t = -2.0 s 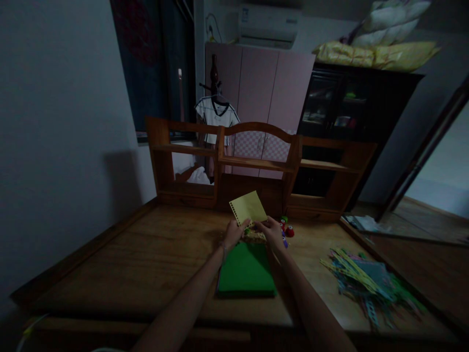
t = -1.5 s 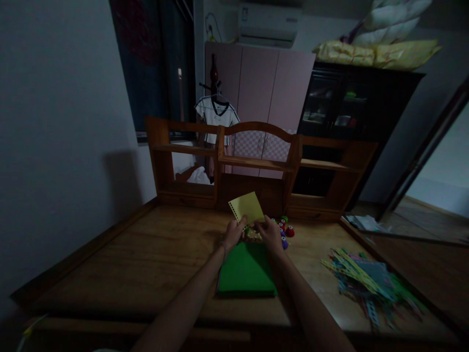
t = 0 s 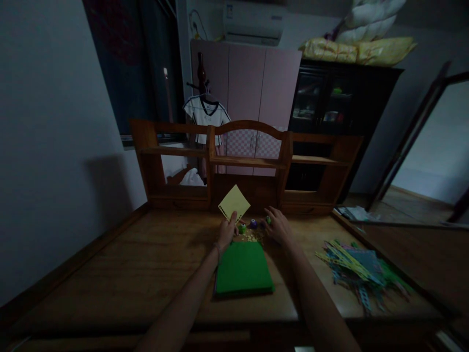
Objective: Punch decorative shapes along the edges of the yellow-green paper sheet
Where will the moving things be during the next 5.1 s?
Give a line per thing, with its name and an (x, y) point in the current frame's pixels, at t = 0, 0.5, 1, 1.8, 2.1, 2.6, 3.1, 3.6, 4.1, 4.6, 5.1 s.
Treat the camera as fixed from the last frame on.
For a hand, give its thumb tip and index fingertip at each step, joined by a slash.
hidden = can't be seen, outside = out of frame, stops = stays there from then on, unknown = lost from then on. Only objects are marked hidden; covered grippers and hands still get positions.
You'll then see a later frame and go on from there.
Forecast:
yellow-green paper sheet: (234, 203) (236, 204) (239, 210) (239, 210) (239, 208) (247, 210) (244, 206) (241, 203) (231, 201) (204, 205) (201, 201)
left hand: (236, 213)/(244, 224) (238, 213)/(244, 224) (238, 215)/(244, 228) (238, 216)/(243, 227) (238, 215)/(244, 228) (245, 217)/(245, 227) (248, 222)/(246, 226) (249, 223)/(248, 226) (232, 211)/(241, 221) (209, 213)/(222, 218) (212, 211)/(220, 215)
right hand: (266, 221)/(266, 210) (264, 224)/(265, 216) (262, 223)/(268, 217) (263, 224)/(267, 218) (263, 224)/(267, 217) (266, 225)/(267, 217) (264, 225)/(267, 218) (263, 225)/(268, 218) (267, 217)/(267, 216) (304, 214)/(297, 213) (283, 217)/(285, 217)

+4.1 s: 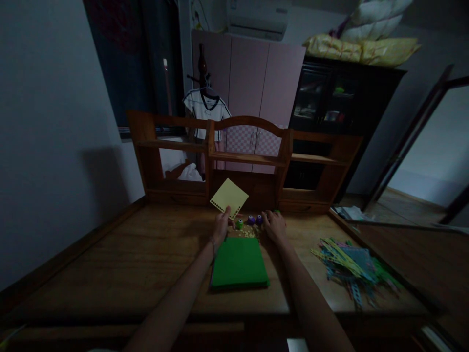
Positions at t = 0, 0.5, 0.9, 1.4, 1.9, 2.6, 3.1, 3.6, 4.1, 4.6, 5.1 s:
yellow-green paper sheet: (229, 198) (201, 200) (199, 196) (233, 199) (222, 198) (231, 198) stops
purple craft punch: hidden (272, 224) (272, 224) (272, 221) (252, 209) (242, 215) stops
left hand: (230, 207)/(238, 218) (207, 208)/(219, 214) (210, 206)/(218, 211) (237, 210)/(239, 218) (229, 208)/(231, 214) (234, 209)/(236, 211) (234, 209)/(236, 216) (234, 210)/(236, 216) (234, 210)/(236, 218) (235, 210)/(237, 215) (235, 210)/(237, 214)
right hand: (264, 214)/(265, 213) (301, 212)/(294, 212) (280, 215)/(282, 215) (269, 222)/(272, 220) (250, 210)/(253, 206) (244, 212)/(242, 214) stops

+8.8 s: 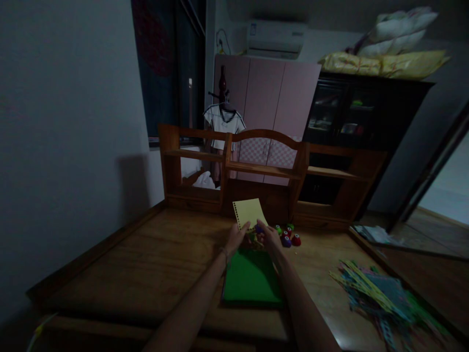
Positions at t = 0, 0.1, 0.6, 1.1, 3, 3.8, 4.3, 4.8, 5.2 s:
yellow-green paper sheet: (250, 214) (250, 214) (250, 214) (251, 214) (240, 209) (240, 208) (240, 209) (241, 209) (247, 210)
purple craft punch: (259, 229) (259, 229) (259, 230) (260, 231) (267, 224) (267, 224) (265, 227) (266, 224) (267, 223)
left hand: (251, 222)/(252, 223) (251, 223)/(252, 224) (251, 223)/(252, 224) (253, 224)/(255, 226) (246, 219)/(250, 229) (245, 219)/(249, 229) (244, 219)/(249, 229) (245, 220)/(249, 229) (249, 222)/(251, 234)
right hand: (259, 222)/(262, 230) (258, 223)/(261, 230) (257, 224)/(260, 230) (258, 225)/(262, 231) (275, 218)/(264, 226) (273, 217)/(265, 222) (267, 219)/(262, 222) (272, 217)/(264, 221) (275, 217)/(266, 222)

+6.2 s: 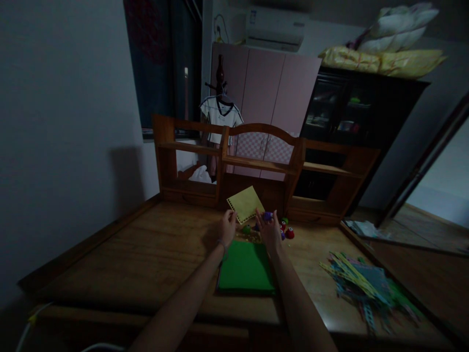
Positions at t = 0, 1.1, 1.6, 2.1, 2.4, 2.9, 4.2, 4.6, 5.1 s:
yellow-green paper sheet: (245, 204) (246, 205) (246, 203) (236, 199) (235, 199) (240, 201) (244, 205) (242, 206) (240, 204)
purple craft punch: (267, 217) (268, 216) (268, 217) (273, 215) (282, 216) (283, 218) (256, 221) (256, 221) (262, 218)
left hand: (236, 213)/(237, 215) (240, 214)/(240, 216) (248, 220)/(243, 213) (239, 215)/(238, 214) (239, 214)/(238, 216) (239, 212)/(240, 217) (237, 212)/(239, 218) (247, 217)/(248, 217) (245, 216)/(247, 222)
right hand: (275, 211)/(268, 214) (276, 212)/(269, 215) (276, 212)/(269, 215) (281, 212)/(272, 212) (291, 214)/(281, 214) (291, 214)/(280, 219) (258, 216)/(253, 217) (258, 215)/(253, 218) (267, 212)/(258, 215)

